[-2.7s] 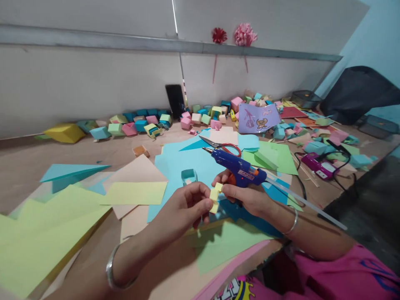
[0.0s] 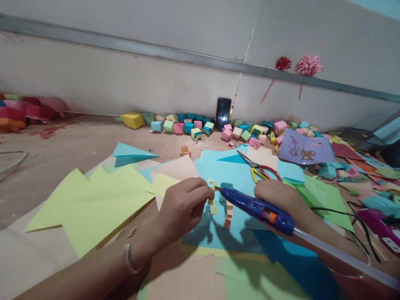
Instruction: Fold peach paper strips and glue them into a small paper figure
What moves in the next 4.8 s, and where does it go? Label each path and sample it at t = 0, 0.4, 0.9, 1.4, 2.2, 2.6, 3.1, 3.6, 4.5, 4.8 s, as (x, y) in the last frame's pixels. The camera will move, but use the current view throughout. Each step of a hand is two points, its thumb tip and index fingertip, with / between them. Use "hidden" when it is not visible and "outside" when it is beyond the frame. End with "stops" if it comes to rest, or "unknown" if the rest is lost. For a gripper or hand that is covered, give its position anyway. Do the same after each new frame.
blue hot glue gun: (258, 209) (264, 177) (257, 187) (257, 184) (253, 184) (258, 182) (256, 185) (252, 184) (256, 178) (268, 200)
small folded yellow paper strip: (213, 196) (217, 186) (234, 199) (234, 199) (233, 201) (232, 204) (229, 203) (231, 207) (226, 196) (212, 182)
left hand: (201, 194)/(211, 204) (205, 193)/(208, 198) (218, 210)/(222, 214) (223, 212)/(225, 222) (224, 210)/(229, 207) (230, 214)/(231, 213) (222, 206)/(228, 203) (223, 210)/(232, 212) (220, 203)/(223, 205) (212, 190)/(210, 189)
right hand: (256, 208)/(265, 210) (248, 194)/(259, 193) (227, 211)/(234, 206) (231, 209)/(233, 205) (231, 207)/(237, 203) (236, 195)/(237, 196) (236, 198)/(233, 199) (234, 200)/(234, 201) (240, 191)/(244, 194) (252, 203)/(269, 207)

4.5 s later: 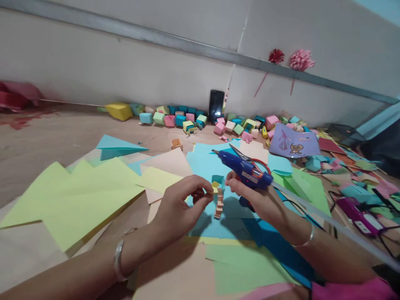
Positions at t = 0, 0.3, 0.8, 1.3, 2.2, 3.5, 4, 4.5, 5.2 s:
blue hot glue gun: (245, 170) (255, 190) (246, 192) (242, 192) (239, 180) (254, 175) (251, 192) (247, 197) (246, 201)
small folded yellow paper strip: (215, 187) (202, 175) (204, 176) (204, 178) (218, 195) (209, 181) (204, 174) (202, 176) (202, 178)
left hand: (209, 194)/(212, 196) (202, 183)/(200, 181) (201, 184)/(202, 182) (200, 183)/(203, 184) (211, 198)/(220, 182) (211, 186)/(209, 177) (207, 187)/(205, 171) (201, 182)/(201, 175) (201, 183)/(204, 179)
right hand: (229, 183)/(233, 186) (240, 194)/(256, 197) (237, 197)/(250, 200) (238, 197)/(249, 200) (224, 196)/(227, 187) (234, 181)/(240, 181) (242, 196)/(256, 200) (243, 203)/(253, 209) (242, 209)/(252, 213)

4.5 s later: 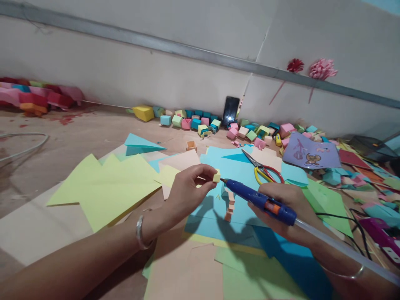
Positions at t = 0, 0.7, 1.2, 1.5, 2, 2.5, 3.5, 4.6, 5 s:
blue hot glue gun: (261, 202) (259, 206) (258, 205) (257, 210) (259, 208) (259, 210) (342, 168) (328, 203) (328, 203)
right hand: (256, 207)/(267, 214) (255, 213)/(265, 219) (256, 210)/(267, 217) (258, 214)/(266, 220) (257, 210)/(267, 218) (260, 213)/(267, 218) (314, 172)/(323, 178) (338, 200)/(326, 185) (248, 195)/(238, 178)

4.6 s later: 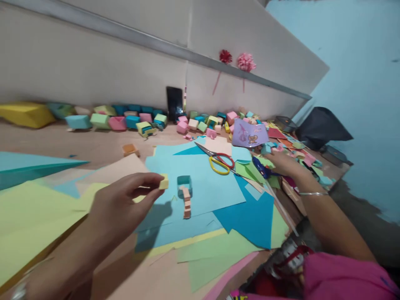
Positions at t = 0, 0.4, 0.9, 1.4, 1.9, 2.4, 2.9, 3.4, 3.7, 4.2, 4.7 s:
small folded yellow paper strip: (164, 182) (167, 188) (167, 187) (166, 184) (165, 187) (166, 193) (163, 202) (165, 203) (167, 198) (173, 189) (177, 183)
blue paper box with peach zigzag strip: (184, 186) (184, 186) (188, 176) (185, 182) (177, 187) (175, 193) (174, 193) (173, 195) (174, 192) (182, 182) (187, 178)
left hand: (162, 187)/(161, 183) (165, 192)/(167, 185) (166, 194)/(167, 182) (163, 194)/(164, 194) (163, 197)/(161, 182) (161, 203)/(164, 188) (158, 205)/(164, 187) (161, 210)/(166, 187) (162, 206)/(165, 184) (162, 193)/(164, 184) (146, 190)/(147, 192)
right hand: (270, 169)/(263, 160) (201, 190)/(188, 177) (191, 185)/(192, 178) (186, 195)/(188, 188) (188, 198)/(173, 189) (184, 201)/(168, 195) (183, 202)/(169, 196) (184, 204)/(169, 198) (184, 200)/(171, 197) (187, 191)/(187, 178) (186, 189)/(188, 174)

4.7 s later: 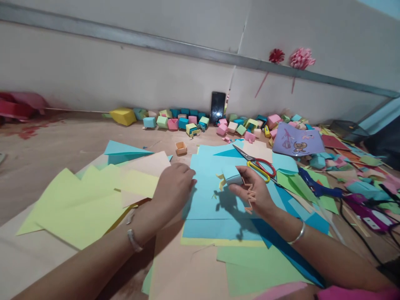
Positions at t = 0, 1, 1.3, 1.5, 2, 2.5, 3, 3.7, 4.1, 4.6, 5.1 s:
small folded yellow paper strip: (221, 180) (204, 173) (201, 174) (203, 173) (204, 172) (185, 161) (186, 156) (201, 163) (203, 163) (210, 161) (214, 166)
blue paper box with peach zigzag strip: (233, 177) (229, 179) (222, 187) (223, 187) (221, 190) (208, 201) stops
small peach paper box: (181, 148) (181, 148) (181, 148) (181, 148) (181, 148) (181, 148) (205, 142) (215, 163) (217, 167) (224, 170) (222, 173)
left hand: (194, 181)/(194, 183) (207, 175)/(204, 182) (206, 175)/(203, 182) (207, 176)/(202, 181) (206, 177)/(206, 181) (190, 166)/(191, 169) (186, 163)/(192, 161) (197, 171)/(206, 168) (196, 176)/(208, 165) (199, 180)/(211, 168) (198, 186)/(211, 170)
right hand: (230, 187)/(231, 173) (235, 180)/(232, 177) (227, 196)/(225, 193) (231, 195)/(222, 194) (229, 197)/(220, 195) (216, 154)/(208, 156) (203, 149)/(202, 151) (215, 175)/(206, 170) (212, 178)/(205, 170) (211, 180)/(212, 166) (209, 182)/(213, 172)

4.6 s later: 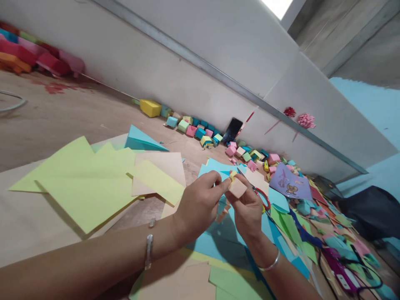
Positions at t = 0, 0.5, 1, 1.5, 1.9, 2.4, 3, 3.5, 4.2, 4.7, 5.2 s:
small folded yellow paper strip: (232, 176) (236, 182) (238, 182) (233, 192) (228, 194) (227, 196) (226, 199) (230, 194) (226, 186) (215, 187) (208, 186)
small peach paper box: (238, 188) (239, 190) (240, 187) (240, 185) (234, 189) (235, 190) (235, 192) (237, 188) (233, 180) (220, 177) (214, 179)
left hand: (222, 190)/(232, 182) (223, 194)/(237, 184) (229, 199)/(239, 184) (218, 181)/(227, 173) (225, 188)/(228, 180) (226, 189)/(230, 191) (228, 192)/(228, 191) (231, 189)/(229, 178) (228, 175)/(217, 170) (222, 175)/(224, 173) (216, 177)/(217, 176)
right hand: (226, 193)/(229, 181) (225, 195)/(229, 187) (227, 198)/(230, 182) (231, 194)/(230, 187) (224, 200)/(223, 186) (224, 201)/(226, 195) (224, 204)/(226, 198) (228, 200)/(228, 193) (233, 190)/(230, 187) (269, 190)/(267, 180) (233, 221)/(222, 219)

